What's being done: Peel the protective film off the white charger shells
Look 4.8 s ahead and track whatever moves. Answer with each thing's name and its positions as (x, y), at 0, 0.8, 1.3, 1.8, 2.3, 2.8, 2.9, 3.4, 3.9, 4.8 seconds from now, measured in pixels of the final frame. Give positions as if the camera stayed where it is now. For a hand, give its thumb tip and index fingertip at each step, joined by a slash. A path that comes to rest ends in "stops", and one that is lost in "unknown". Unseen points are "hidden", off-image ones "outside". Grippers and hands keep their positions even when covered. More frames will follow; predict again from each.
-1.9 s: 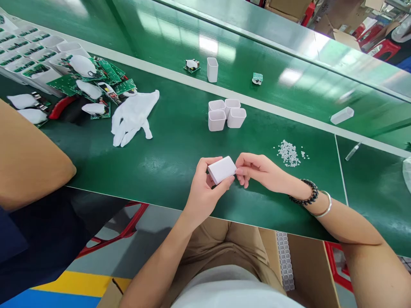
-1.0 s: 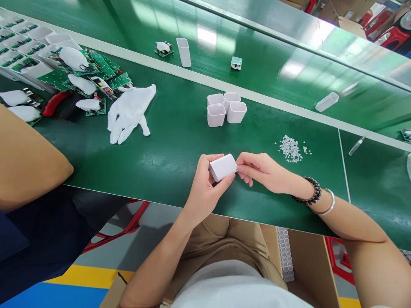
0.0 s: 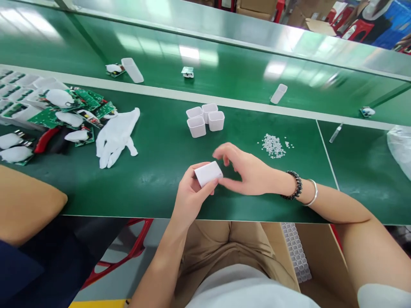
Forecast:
white charger shell: (208, 175) (352, 129) (375, 131) (328, 119) (320, 98) stops
white charger shell: (196, 127) (196, 127) (196, 127) (196, 127) (196, 127) (198, 127) (199, 131) (222, 163) (233, 168) (245, 172)
left hand: (220, 178)/(212, 167) (242, 183)/(238, 173) (244, 185)/(241, 187) (246, 185)/(242, 191) (242, 184)/(241, 190) (199, 129)/(194, 127) (201, 135)/(195, 135) (221, 159)/(217, 145) (241, 170)/(235, 158) (238, 156)/(248, 155)
right hand: (219, 182)/(215, 171) (315, 141)/(317, 123) (323, 145)/(333, 121) (306, 133)/(312, 112) (316, 101)/(323, 96) (293, 131)/(290, 125) (293, 136)/(289, 133) (286, 135)/(284, 138) (283, 133)/(282, 137) (270, 158)/(268, 164)

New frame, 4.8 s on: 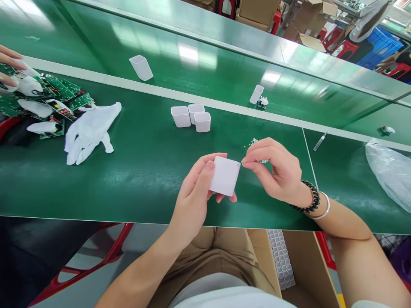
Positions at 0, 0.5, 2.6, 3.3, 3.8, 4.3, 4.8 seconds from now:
white charger shell: (224, 176) (227, 179) (196, 193) (201, 196) (211, 187) (321, 87) (225, 82)
left hand: (214, 160)/(227, 159) (217, 163)/(229, 159) (231, 192)/(225, 167) (234, 198)/(229, 172) (230, 187)/(227, 170) (211, 157)/(200, 142) (214, 122)/(203, 121)

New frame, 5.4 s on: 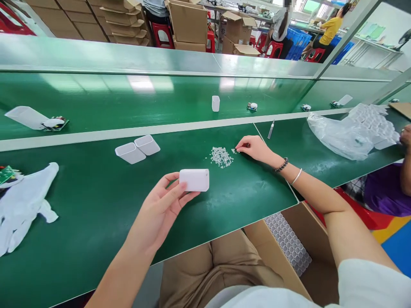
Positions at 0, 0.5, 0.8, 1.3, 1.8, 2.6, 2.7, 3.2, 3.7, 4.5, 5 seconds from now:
white charger shell: (194, 180) (199, 186) (198, 192) (194, 195) (193, 195) (183, 200) (182, 203) (182, 209) (182, 212) (188, 193) (185, 157)
left hand: (188, 179)/(186, 173) (211, 189)/(199, 184) (214, 195)/(194, 192) (212, 195)/(195, 194) (211, 194)/(197, 194) (210, 194)/(204, 185) (211, 197)/(201, 189) (212, 206)/(200, 195) (214, 210)/(205, 197) (209, 193)/(200, 183) (191, 179)/(167, 144)
right hand: (238, 149)/(237, 151) (228, 160)/(229, 164) (214, 180)/(213, 187) (215, 185)/(210, 190) (219, 184)/(210, 192) (222, 201)/(206, 203) (223, 206)/(209, 210) (220, 202)/(219, 210) (222, 208)/(221, 217) (213, 191)/(213, 194) (195, 160)/(188, 150)

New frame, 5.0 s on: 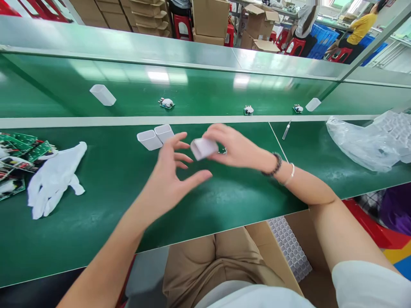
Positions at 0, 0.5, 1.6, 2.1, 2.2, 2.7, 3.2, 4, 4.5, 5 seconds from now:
white charger shell: (204, 148) (228, 103) (192, 104) stops
white charger shell: (150, 139) (148, 140) (188, 194) (202, 187) (207, 189) (221, 190) (222, 191) (220, 191) (222, 195) (211, 187)
left hand: (206, 171)/(186, 134) (148, 146)/(140, 143) (197, 189)/(188, 189) (201, 178)/(205, 180) (204, 177)/(211, 183) (220, 186)/(226, 189) (221, 184)/(227, 189) (218, 182)/(225, 189) (222, 186)/(228, 181) (212, 177)/(222, 186)
right hand: (210, 153)/(204, 142) (231, 112)/(233, 99) (250, 156)/(251, 159) (254, 157)/(254, 158) (254, 157)/(254, 159) (255, 156)/(252, 158) (253, 158)/(254, 160) (253, 158)/(252, 159) (246, 164)/(244, 169) (218, 178)/(222, 181)

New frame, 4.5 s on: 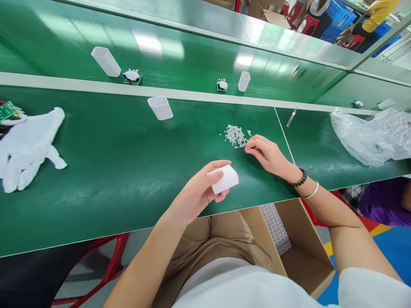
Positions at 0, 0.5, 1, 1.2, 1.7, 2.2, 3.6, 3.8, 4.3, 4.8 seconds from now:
white charger shell: (223, 179) (213, 170) (210, 148) (211, 150) (212, 150) (210, 148) (212, 153) (212, 154) (211, 155) (210, 158)
left hand: (225, 170)/(230, 165) (215, 158)/(223, 169) (217, 136)/(213, 150) (216, 136)/(212, 150) (218, 134)/(214, 150) (217, 137)/(214, 149) (221, 142)/(215, 155) (221, 143)/(215, 155) (219, 145)/(212, 156) (224, 169)/(226, 152)
right hand: (249, 149)/(247, 154) (222, 160)/(226, 163) (225, 156)/(220, 158) (225, 155)/(219, 158) (229, 157)/(219, 160) (223, 156)/(227, 156) (220, 165)/(229, 163) (221, 163)/(228, 163) (218, 163)/(225, 163) (220, 169)/(230, 168)

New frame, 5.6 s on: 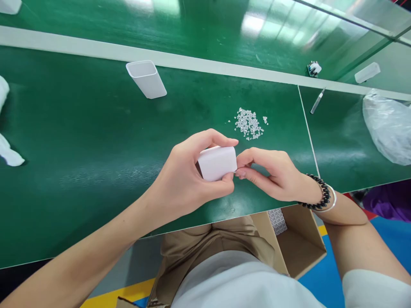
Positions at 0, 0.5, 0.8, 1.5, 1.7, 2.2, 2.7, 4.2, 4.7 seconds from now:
white charger shell: (218, 163) (217, 162) (219, 164) (220, 165) (220, 165) (219, 165) (220, 166) (216, 156) (242, 239)
left hand: (233, 176)/(234, 152) (236, 174)/(235, 151) (236, 180)/(239, 155) (237, 181)/(239, 156) (240, 183)/(238, 156) (237, 182)/(239, 157) (238, 181)/(238, 156) (235, 171)/(230, 149) (252, 227)/(252, 234)
right hand: (240, 172)/(239, 176) (239, 172)/(242, 176) (238, 175)/(242, 179) (238, 177)/(246, 182) (238, 177)/(245, 181) (237, 179)/(244, 182) (238, 179)/(245, 181) (230, 169)/(237, 168) (243, 252)/(248, 231)

